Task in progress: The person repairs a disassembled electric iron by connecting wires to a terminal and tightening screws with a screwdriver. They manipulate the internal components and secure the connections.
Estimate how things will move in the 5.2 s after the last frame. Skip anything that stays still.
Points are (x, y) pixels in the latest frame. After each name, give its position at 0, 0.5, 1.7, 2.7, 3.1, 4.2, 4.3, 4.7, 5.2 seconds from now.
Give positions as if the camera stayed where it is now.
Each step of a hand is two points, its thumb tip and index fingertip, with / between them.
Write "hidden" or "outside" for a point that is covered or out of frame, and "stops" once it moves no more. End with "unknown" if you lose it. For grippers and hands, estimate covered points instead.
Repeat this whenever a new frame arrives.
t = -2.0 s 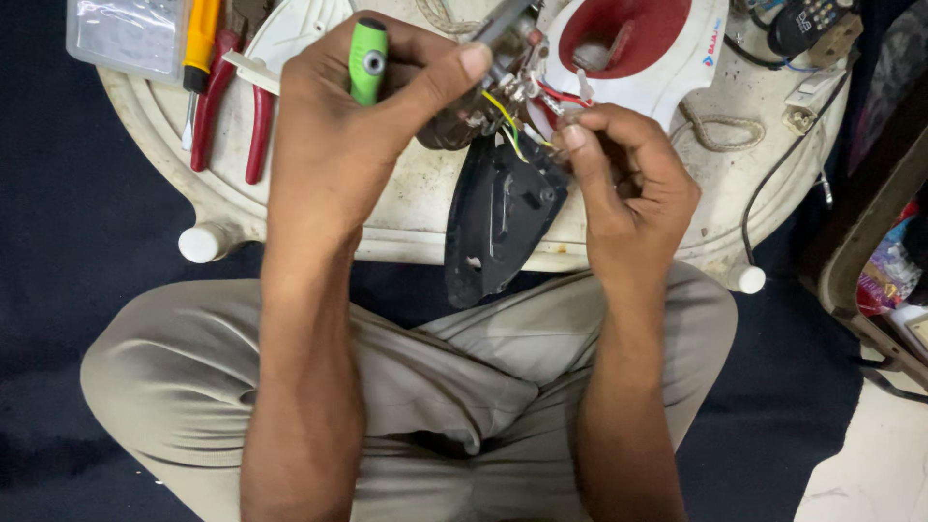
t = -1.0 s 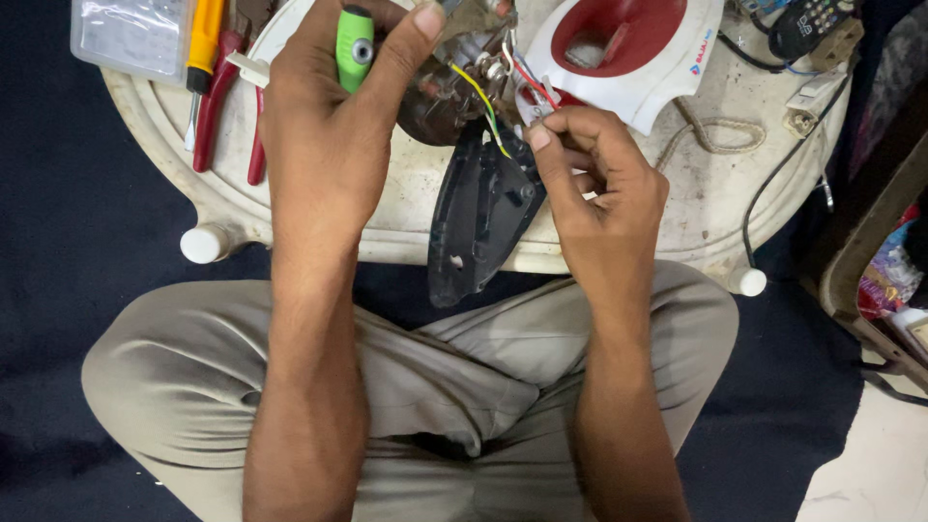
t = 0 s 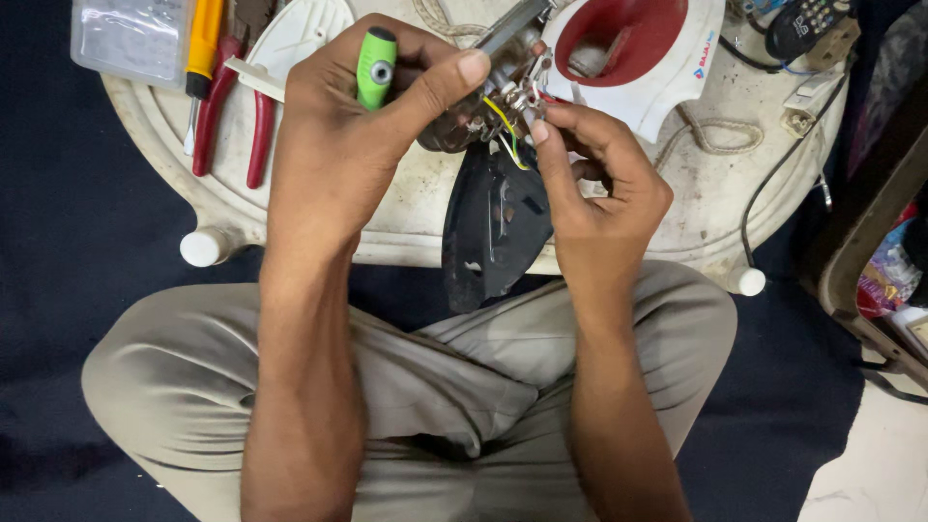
green-handled screwdriver: (374, 77) (385, 83) (414, 113) (419, 150) (383, 157) (362, 67) (361, 69) (361, 73) (361, 79)
metal iron soleplate with wiring: (486, 75) (499, 78) (546, 86) (540, 137) (522, 140) (484, 62) (485, 61) (486, 64) (488, 68)
left hand: (472, 67)/(457, 69) (484, 86)/(472, 79) (513, 140)/(503, 109) (499, 197)/(500, 148) (465, 190)/(471, 144) (450, 29)/(442, 17) (450, 32)/(442, 20) (455, 31)/(442, 22) (457, 43)/(441, 29)
right hand: (543, 127)/(554, 109) (544, 131)/(561, 116) (570, 136)/(589, 134) (557, 191)/(572, 177) (535, 199)/(553, 189) (557, 136)/(566, 116) (553, 127)/(566, 100) (576, 122)/(586, 99) (557, 126)/(571, 106)

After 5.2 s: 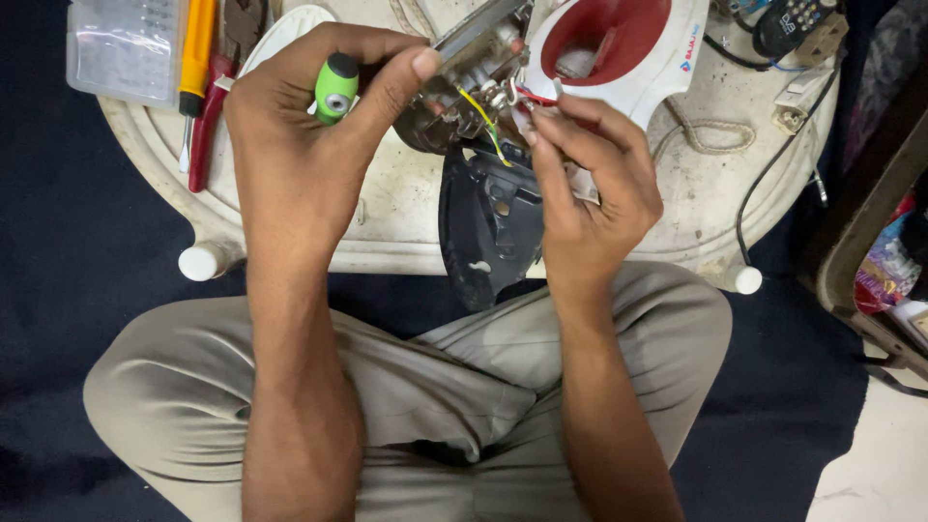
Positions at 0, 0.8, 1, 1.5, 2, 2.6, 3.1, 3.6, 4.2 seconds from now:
green-handled screwdriver: (335, 96) (311, 76) (253, 66) (475, 165) (458, 236) (453, 243) (479, 234) (476, 240) (462, 245)
metal iron soleplate with wiring: (464, 78) (469, 82) (466, 82) (489, 40) (452, 87) (434, 93) (459, 89) (464, 85) (465, 83)
left hand: (428, 57)/(413, 42) (413, 32)/(383, 13) (312, 44)/(285, 11) (529, 161)/(507, 105) (473, 261)/(430, 263) (474, 267)/(432, 280) (503, 260)/(459, 257) (495, 264)/(453, 257) (478, 267)/(434, 243)
right hand: (539, 132)/(551, 111) (552, 108)/(557, 94) (560, 108)/(561, 90) (530, 134)/(551, 104) (503, 127)/(514, 119) (481, 139)/(494, 126) (501, 132)/(519, 124) stops

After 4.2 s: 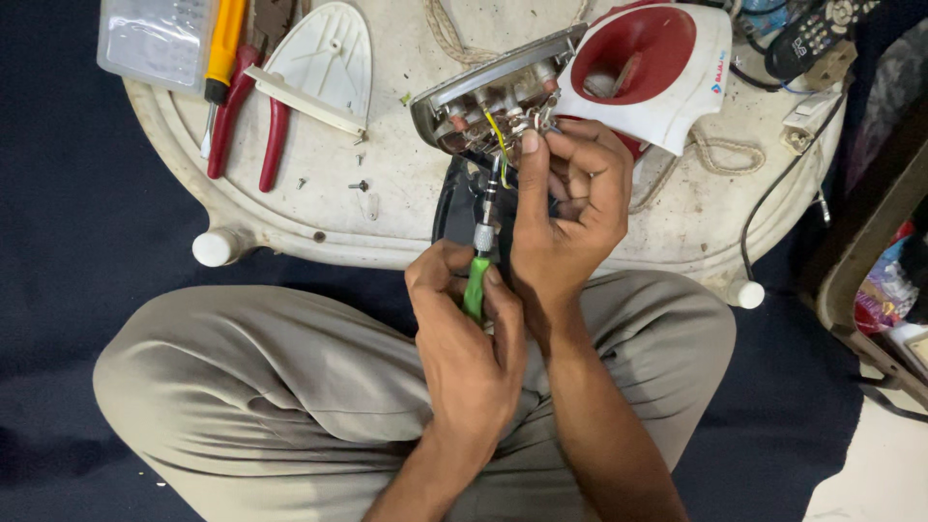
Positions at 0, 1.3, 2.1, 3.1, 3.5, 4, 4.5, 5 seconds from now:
green-handled screwdriver: (481, 254) (446, 236) (424, 137) (433, 145) (431, 145) (437, 150) (438, 153) (437, 187)
metal iron soleplate with wiring: (496, 96) (497, 102) (523, 103) (512, 92) stops
left hand: (495, 277)/(455, 250) (442, 257)/(428, 210) (453, 143)/(424, 111) (462, 154)/(432, 132) (461, 159)/(435, 133) (469, 165)/(446, 139) (469, 168)/(444, 140) (442, 212)/(423, 145)
right hand: (532, 145)/(551, 141) (536, 147)/(555, 140) (584, 136)/(593, 122) (527, 164)/(535, 153) (525, 156)/(533, 136) stops

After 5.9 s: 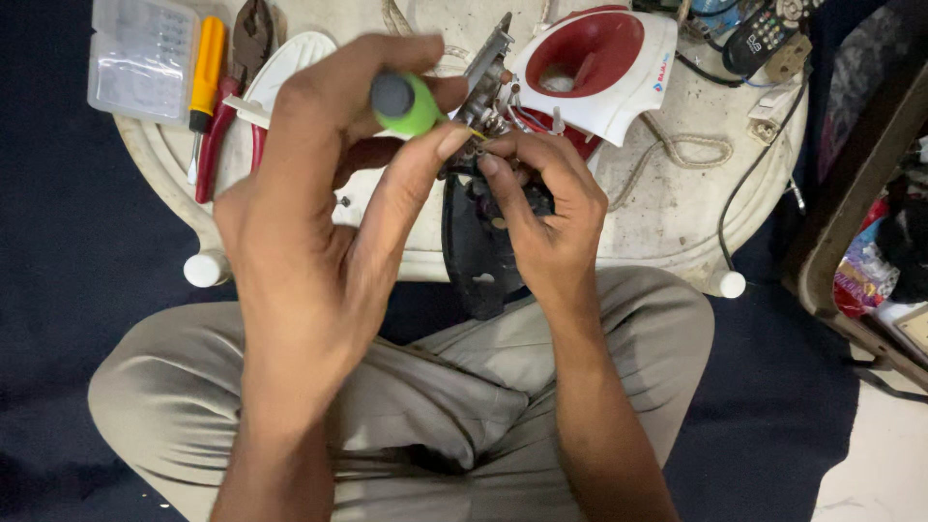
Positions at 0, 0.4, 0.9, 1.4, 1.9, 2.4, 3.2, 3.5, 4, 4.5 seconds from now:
green-handled screwdriver: (415, 112) (453, 96) (418, 79) (395, 61) (398, 63) (410, 65) (480, 52) (489, 59) (519, 74) (514, 81)
metal iron soleplate with wiring: (483, 90) (491, 82) (476, 101) (470, 105) (469, 107) (469, 107) (491, 101) (490, 90) (486, 103) (487, 111)
left hand: (447, 134)/(404, 66) (473, 139)/(442, 71) (440, 116)/(401, 54) (416, 96)/(386, 45) (413, 93)/(388, 44) (423, 91)/(398, 36) (502, 99)/(472, 26) (517, 112)/(481, 25) (534, 125)/outside (505, 124)/(540, 8)
right hand: (488, 161)/(497, 143) (492, 160)/(502, 138) (493, 161)/(499, 143) (489, 162)/(497, 145) (488, 161)/(497, 143) (487, 166)/(493, 148) (492, 165)/(502, 144) (491, 166)/(501, 145) (487, 172)/(493, 152) (486, 181)/(492, 161)

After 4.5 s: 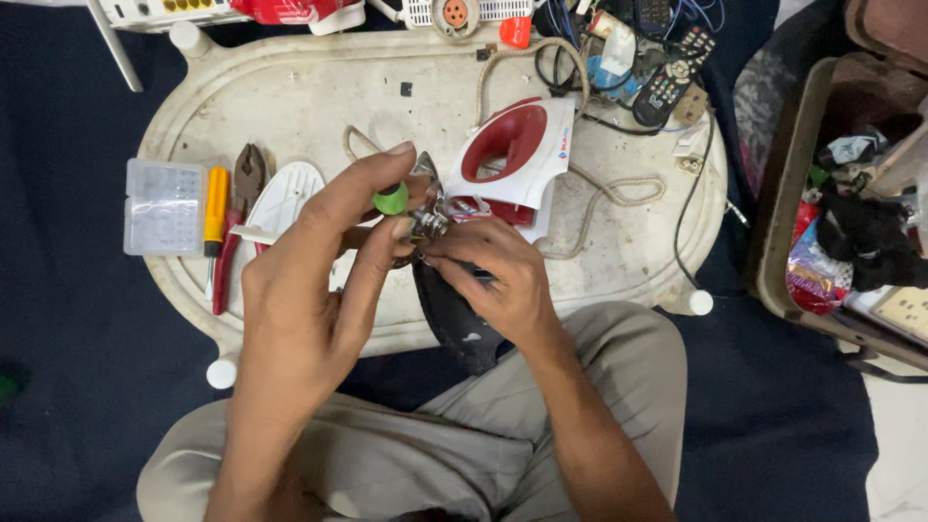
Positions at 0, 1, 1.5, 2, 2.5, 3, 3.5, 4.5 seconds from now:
green-handled screwdriver: (392, 200) (395, 218) (352, 215) (369, 224) (378, 224) (414, 221) (375, 230) (359, 209)
metal iron soleplate with wiring: (423, 209) (422, 194) (419, 206) (420, 209) (391, 244) (398, 255) (426, 212) (421, 203)
left hand: (397, 227)/(392, 157) (436, 227)/(374, 170) (397, 219)/(363, 166) (383, 211)/(367, 179) (430, 228)/(394, 179) (444, 243)/(406, 190) (426, 222)/(389, 169) (412, 224)/(363, 165)

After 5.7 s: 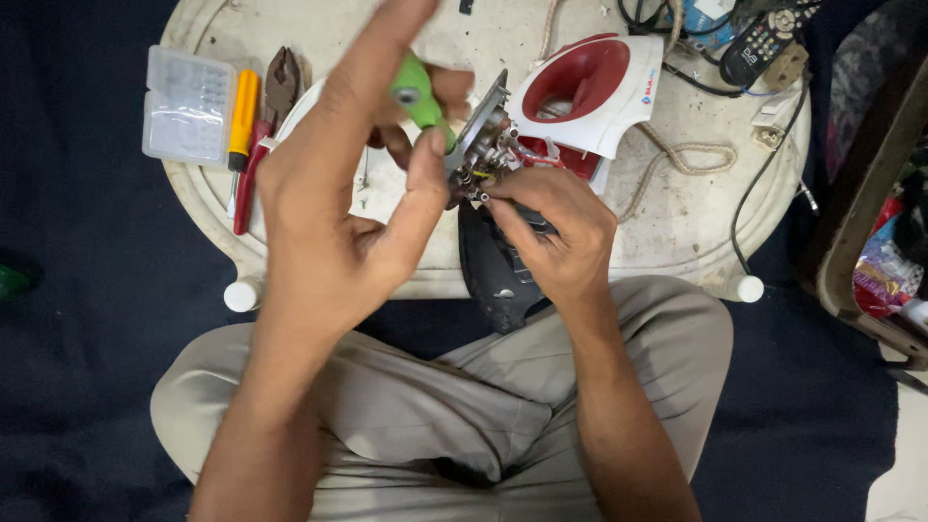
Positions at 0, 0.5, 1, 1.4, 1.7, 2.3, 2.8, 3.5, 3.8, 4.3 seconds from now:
green-handled screwdriver: (426, 112) (449, 120) (429, 109) (388, 103) (346, 92) (349, 132) (378, 147) (429, 155) (433, 159) (440, 156)
left hand: (449, 150)/(410, 37) (476, 155)/(455, 44) (474, 146)/(415, 43) (437, 127)/(337, 38) (359, 75)/outside (331, 76)/(350, 52) (432, 167)/(409, 120) (468, 208)/(432, 136) (474, 206)/(435, 132) (476, 203)/(436, 131)
right hand: (493, 201)/(503, 186) (497, 200)/(506, 186) (498, 200)/(506, 185) (495, 199)/(504, 183) (494, 199)/(503, 183) (491, 203)/(498, 182) (503, 202)/(506, 176) (512, 193)/(520, 173) (514, 196)/(520, 179) (509, 194)/(518, 180)

